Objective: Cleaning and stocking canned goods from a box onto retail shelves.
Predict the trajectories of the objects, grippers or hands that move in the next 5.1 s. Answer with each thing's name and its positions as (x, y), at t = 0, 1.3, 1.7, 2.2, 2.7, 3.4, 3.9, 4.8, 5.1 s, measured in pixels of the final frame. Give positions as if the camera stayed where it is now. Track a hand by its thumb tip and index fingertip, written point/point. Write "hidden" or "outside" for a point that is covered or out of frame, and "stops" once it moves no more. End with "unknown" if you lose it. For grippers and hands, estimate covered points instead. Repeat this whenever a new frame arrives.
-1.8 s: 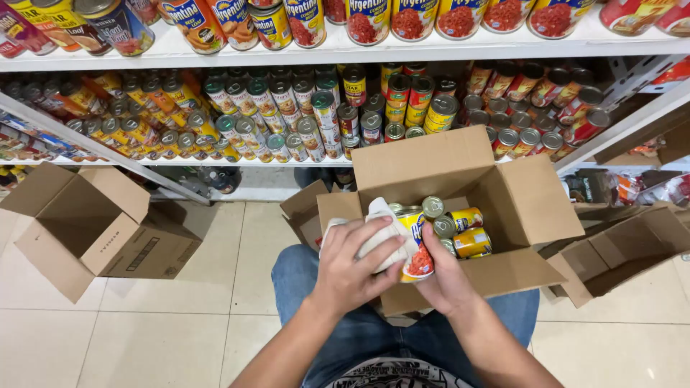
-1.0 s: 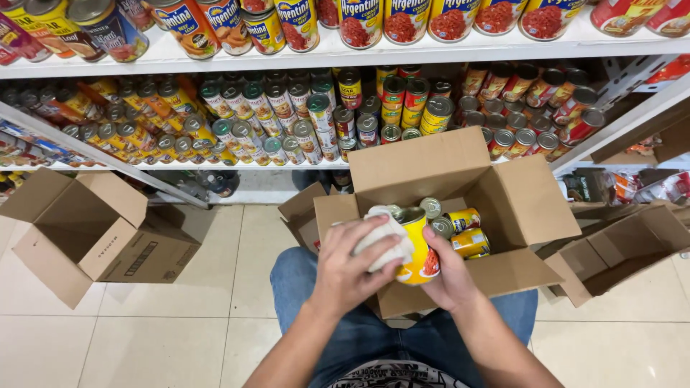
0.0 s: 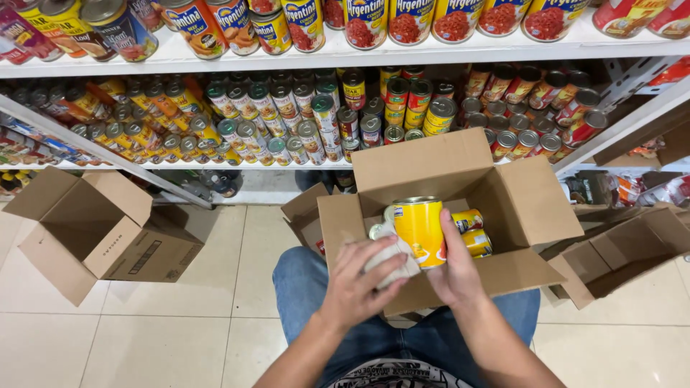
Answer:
white cleaning cloth: (390, 257) (412, 272) (413, 287) (403, 269) (401, 290) (393, 283) (399, 244) (371, 242) (379, 260)
large yellow Argentina corned beef can: (419, 232) (433, 230) (439, 229) (422, 216) (423, 224) (409, 218) (413, 206) (417, 209) (400, 211)
left hand: (402, 279)/(402, 256) (426, 280)/(423, 251) (411, 265)/(402, 231) (401, 245)/(395, 211) (385, 244)/(401, 228) (365, 235)/(390, 219) (413, 258)/(406, 236) (360, 209)/(349, 195) (392, 239)/(373, 204)
right hand: (448, 214)/(414, 209) (464, 220)/(419, 206) (471, 225)/(433, 209) (439, 231)/(409, 219) (435, 243)/(414, 215) (405, 235)/(415, 202) (432, 207)/(405, 205) (423, 210)/(421, 198) (406, 224)/(422, 199)

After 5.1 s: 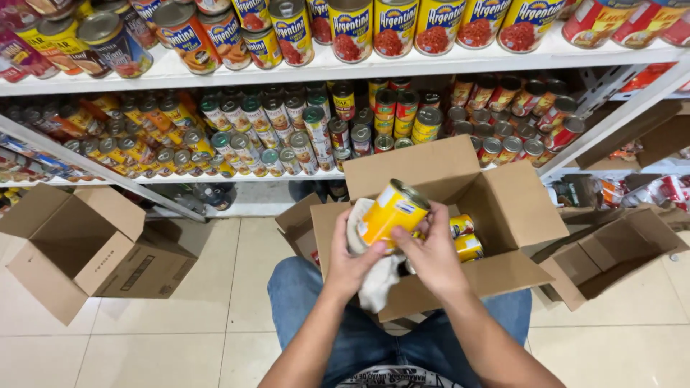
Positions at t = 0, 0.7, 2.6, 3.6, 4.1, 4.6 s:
white cleaning cloth: (373, 264) (380, 292) (370, 288) (375, 304) (387, 274) (389, 261)
large yellow Argentina corned beef can: (467, 249) (467, 249) (467, 249) (463, 246) (428, 251) (412, 286)
left hand: (384, 243)/(366, 210) (364, 210)/(421, 229) (387, 314)/(382, 289) (363, 277)/(380, 276) (373, 261)/(382, 252) (396, 275)/(394, 242)
right hand: (398, 228)/(414, 204) (423, 217)/(420, 180) (423, 175)/(425, 171) (447, 251)/(467, 231) (440, 251)/(426, 249) (401, 296)/(386, 268)

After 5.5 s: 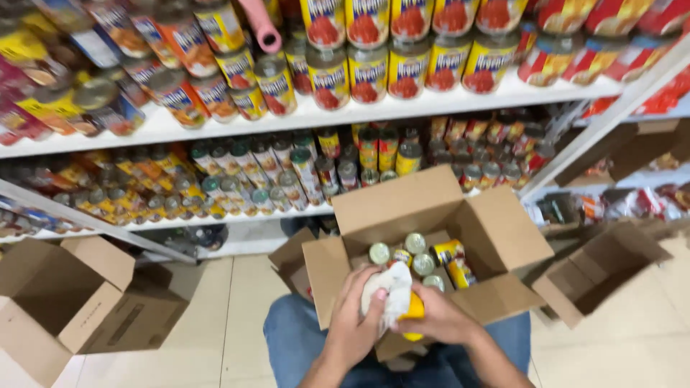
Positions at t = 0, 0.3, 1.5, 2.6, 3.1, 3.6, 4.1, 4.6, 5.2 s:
white cleaning cloth: (388, 293) (412, 278) (543, 287) (397, 311) (386, 380) (388, 352) (381, 342) (391, 333) (401, 354)
large yellow Argentina corned beef can: (410, 315) (437, 300) (553, 273) hidden hidden hidden (403, 311) (399, 318) (412, 324)
left hand: (379, 291)/(376, 272) (402, 274)/(402, 248) (558, 317)/(554, 251) (403, 320)/(392, 281) (392, 375)/(375, 331) (393, 352)/(374, 303) (385, 331)/(370, 301) (376, 333)/(357, 291) (387, 340)/(379, 301)
right hand: (396, 331)/(389, 293) (421, 321)/(405, 283) (534, 346)/(475, 261) (396, 359)/(386, 316) outside/(382, 354) (383, 375)/(382, 320) (402, 313)/(407, 276) (424, 319)/(400, 288) (447, 295)/(412, 275)

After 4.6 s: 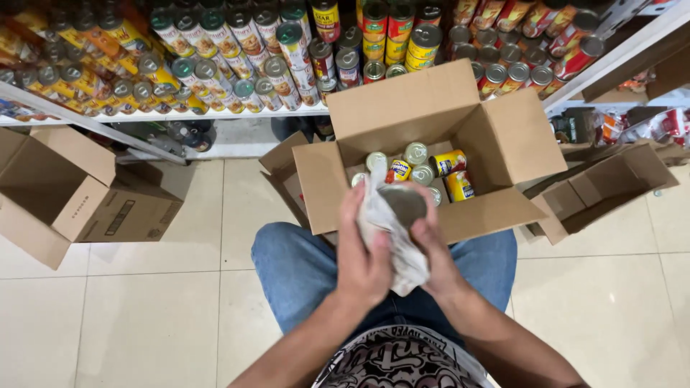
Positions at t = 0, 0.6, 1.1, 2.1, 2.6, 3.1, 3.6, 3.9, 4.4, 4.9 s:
white cleaning cloth: (390, 232) (398, 252) (367, 234) (330, 206) (341, 222) (241, 366) outside outside (266, 383) (301, 346)
large yellow Argentina corned beef can: (403, 216) (414, 222) (401, 247) (383, 243) (379, 210) (280, 311) (292, 353) outside (262, 359) (306, 318)
left hand: (374, 231)/(356, 187) (385, 238)/(378, 200) (353, 211)/(362, 188) (327, 205)/(317, 188) (358, 238)/(316, 206) outside/(202, 367) outside outside (289, 381)/outside (325, 351)/(287, 311)
right hand: (427, 220)/(402, 188) (454, 196)/(417, 175) (399, 241)/(384, 221) (392, 262)/(398, 196) (393, 221)/(398, 191) (305, 298)/(288, 294) (300, 318)/(285, 342) (281, 387)/outside (281, 361)/(249, 331) (316, 287)/(285, 287)

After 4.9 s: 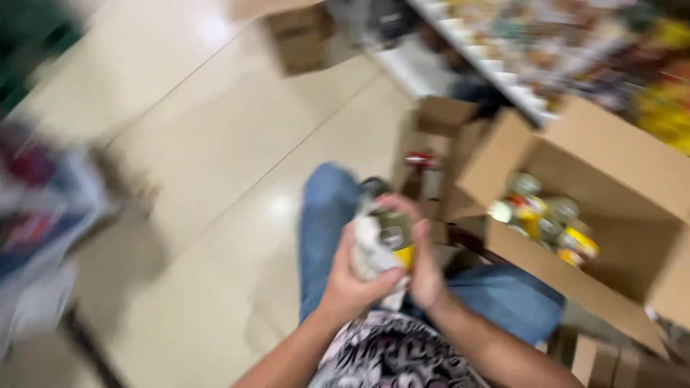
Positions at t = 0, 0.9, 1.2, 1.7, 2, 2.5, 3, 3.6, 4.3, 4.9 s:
white cleaning cloth: (373, 253) (422, 266) (435, 253) (451, 240) (453, 247) (438, 248) (500, 230) (524, 240) (544, 215) (497, 193)
large yellow Argentina corned beef can: (395, 237) (429, 292) (439, 275) (455, 256) (463, 250) (445, 244) (532, 235) (528, 240) (543, 259) (553, 231)
open cardboard box of cans: (577, 221) (572, 203) (577, 203) (569, 221) (572, 213) (584, 207) (629, 214) stops
left hand: (397, 274)/(378, 219) (425, 287)/(429, 256) (439, 265)/(441, 242) (459, 241)/(459, 223) (466, 225)/(468, 221) (448, 219)/(450, 219) (517, 243)/(507, 205) (536, 241)/(533, 218) (538, 249)/(573, 176) (512, 199)/(510, 176)
right hand: (431, 223)/(391, 201) (508, 280)/(547, 232) (541, 272)/(537, 237) (527, 286)/(518, 256) (518, 286)/(520, 253) (509, 274)/(528, 243) (549, 251)/(551, 226) (540, 249)/(515, 228) (572, 278)/(565, 218) (609, 254)/(593, 213)

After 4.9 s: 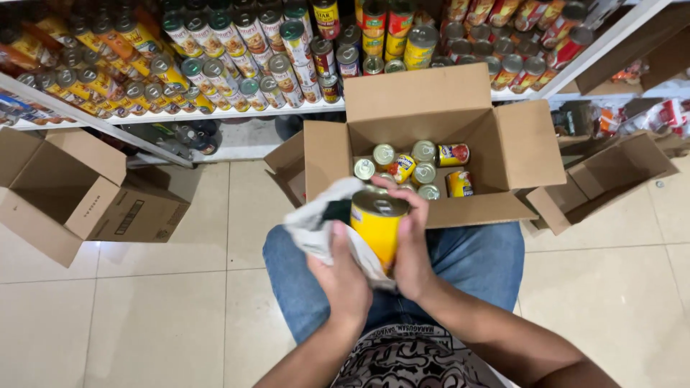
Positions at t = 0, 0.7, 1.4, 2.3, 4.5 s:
white cleaning cloth: (329, 228) (386, 239) (358, 209) (339, 209) hidden
large yellow Argentina corned beef can: (376, 228) (410, 228) (386, 218) (383, 220) outside
left hand: (339, 226)/(330, 206) (418, 259)/(361, 224) (390, 227)/(352, 183) (350, 207)/(328, 187) unknown
right hand: (416, 216)/(390, 191) (440, 214)/(389, 188) (448, 263)/(415, 195) (391, 227)/(391, 186) outside

